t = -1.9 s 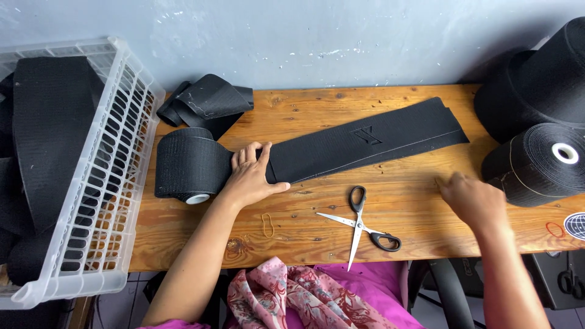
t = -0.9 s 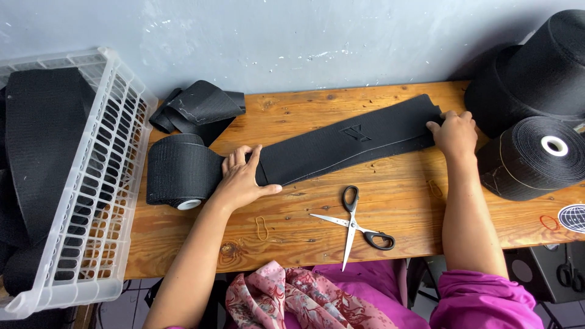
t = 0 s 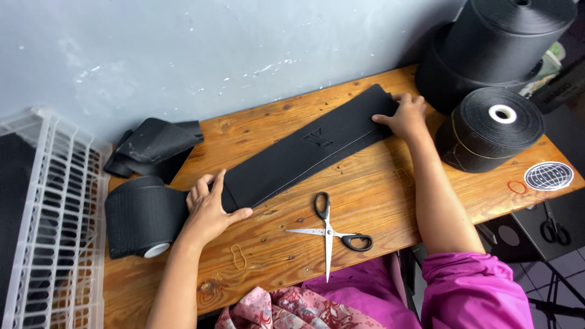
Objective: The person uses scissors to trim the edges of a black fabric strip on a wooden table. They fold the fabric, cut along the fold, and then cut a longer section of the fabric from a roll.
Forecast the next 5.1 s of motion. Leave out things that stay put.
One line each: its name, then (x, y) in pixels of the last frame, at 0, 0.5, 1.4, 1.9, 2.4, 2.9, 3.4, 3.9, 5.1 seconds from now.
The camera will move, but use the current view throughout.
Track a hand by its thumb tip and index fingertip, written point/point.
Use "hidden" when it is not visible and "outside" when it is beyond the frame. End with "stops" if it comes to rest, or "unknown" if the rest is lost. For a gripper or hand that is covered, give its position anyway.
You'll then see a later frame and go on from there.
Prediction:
black fabric strip with logo: (315, 141) (314, 138) (316, 140) (317, 140) (310, 139) (296, 146) (305, 142) stops
small roll of black fabric: (144, 218) (144, 218) (144, 218) (132, 221) (130, 223) (129, 224) (131, 222) stops
left hand: (250, 213)/(224, 170) (250, 212)/(222, 171) (246, 215)/(218, 171) (319, 181)/(297, 118) (381, 127)/(365, 57) (370, 114)/(349, 53) (381, 126)/(377, 67) (388, 123)/(383, 64) (381, 130)/(368, 73)
right hand: (375, 119)/(398, 99) (385, 110)/(403, 93) (395, 86)/(402, 76) (395, 80)/(405, 68) (383, 88)/(392, 71) (391, 93)/(389, 70) (396, 80)/(412, 70) (412, 70)/(427, 63) (413, 76)/(415, 64)

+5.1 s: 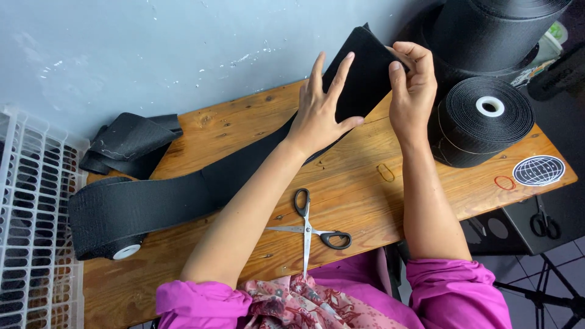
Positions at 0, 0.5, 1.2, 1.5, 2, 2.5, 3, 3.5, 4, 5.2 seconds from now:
black fabric strip with logo: (283, 137) (316, 135) (314, 133) (317, 134) (314, 135) (307, 137) (312, 136) stops
small roll of black fabric: (108, 219) (120, 216) (140, 208) (144, 206) (151, 204) (151, 203) (151, 204) (152, 203) (151, 202) (156, 199)
left hand: (365, 121)/(348, 60) (247, 199)/(229, 157) (240, 199)/(216, 164) (243, 200)/(220, 164) (244, 197)/(222, 162) (243, 198)/(222, 164) (222, 176)/(214, 163) (221, 165)/(219, 164) (225, 165)/(225, 165) (229, 167)/(229, 163)
right hand: (396, 63)/(398, 49) (416, 79)/(407, 66) (411, 100)/(401, 85) (413, 100)/(404, 86) (391, 87)/(387, 79) (250, 193)/(240, 164) (252, 191)/(243, 164) (253, 191)/(244, 165) (256, 192)/(247, 164) (260, 191)/(251, 168)

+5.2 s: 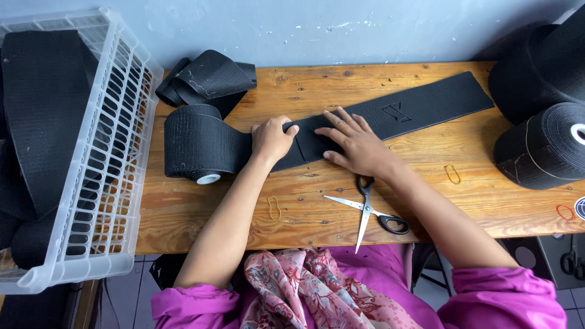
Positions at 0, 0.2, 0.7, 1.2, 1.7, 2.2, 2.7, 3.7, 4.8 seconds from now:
black fabric strip with logo: (393, 113) (393, 114) (398, 116) (394, 115) (382, 115) stops
small roll of black fabric: (200, 143) (199, 143) (198, 144) (196, 144) (190, 148) stops
left hand: (294, 128)/(293, 124) (295, 127)/(293, 124) (295, 127)/(293, 124) (293, 126)/(291, 126) (282, 124)/(280, 125) (283, 125)/(280, 125) (282, 125)/(279, 122) (302, 160)/(285, 117) (301, 159)/(289, 118)
right hand: (326, 157)/(320, 133) (357, 182)/(353, 173) (335, 132)/(340, 108) (432, 81)/(433, 64) (476, 124)/(474, 92) (474, 120)/(474, 99) (473, 120)/(474, 100) (471, 119)/(474, 101) (465, 100)/(480, 100)

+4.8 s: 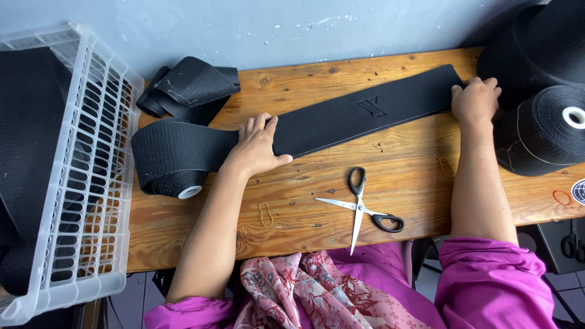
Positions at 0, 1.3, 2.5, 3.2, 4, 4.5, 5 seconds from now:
black fabric strip with logo: (368, 108) (355, 112) (365, 105) (382, 106) stops
small roll of black fabric: (173, 157) (173, 156) (172, 155) (182, 151) stops
left hand: (291, 159)/(275, 118) (288, 158)/(277, 121) (266, 123)/(261, 124) (288, 125)/(283, 122) (285, 127)/(283, 122) (281, 196)/(282, 184) (283, 161)/(281, 162)
right hand: (455, 86)/(471, 85) (369, 103)/(367, 83) (322, 151)/(311, 133) (337, 153)/(327, 133) stops

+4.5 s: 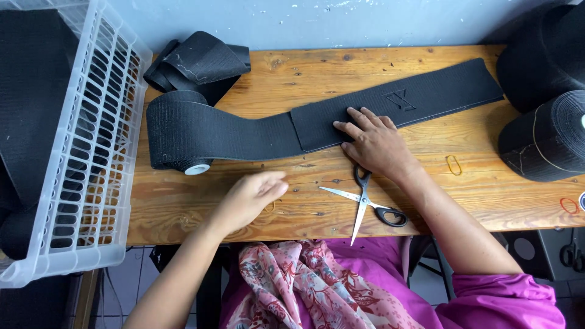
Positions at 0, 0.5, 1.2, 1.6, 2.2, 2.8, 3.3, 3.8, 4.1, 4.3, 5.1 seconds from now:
black-handled scissors: (364, 199) (364, 199) (364, 199) (364, 199) (371, 204) (385, 209) (376, 198) (395, 146) (343, 90) (332, 97) (324, 102)
left hand: (286, 183)/(288, 171) (289, 148)/(286, 149) (304, 136)/(306, 145) (304, 140)/(306, 147) (303, 140)/(307, 148) (304, 140)/(308, 147) (303, 141)/(307, 148) (303, 140)/(308, 148) (304, 139)/(308, 149) (305, 141)/(308, 152) (290, 149)/(294, 157)
right hand: (343, 146)/(337, 125) (343, 144)/(337, 123) (344, 144)/(338, 125) (342, 146)/(337, 125) (397, 214)/(369, 181) (403, 209)/(382, 185) (399, 199)/(389, 183) (363, 177)/(363, 168) (322, 113)/(323, 111) (314, 122)/(317, 121) (310, 131)/(314, 127)

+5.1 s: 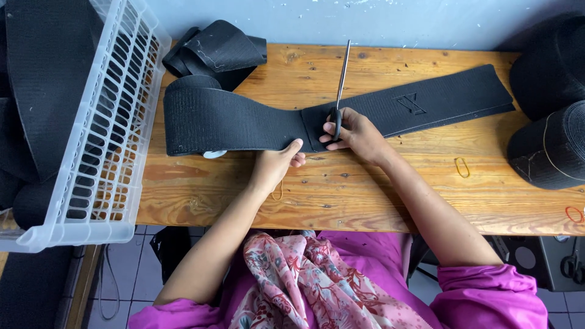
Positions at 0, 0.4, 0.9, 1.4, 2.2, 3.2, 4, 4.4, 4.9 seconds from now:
black-handled scissors: (339, 99) (338, 98) (338, 99) (361, 197) (335, 176) (331, 170) stops
left hand: (302, 143)/(304, 152) (305, 149)/(314, 161) (304, 150)/(314, 162) (305, 150)/(314, 163) (308, 150)/(316, 162) (309, 151)/(318, 164) stops
right hand: (323, 126)/(326, 124) (324, 128)/(328, 126) (327, 130)/(330, 128) (371, 197)/(360, 228) (335, 181)/(338, 212) (331, 173)/(332, 202) (334, 174)/(339, 202) stops

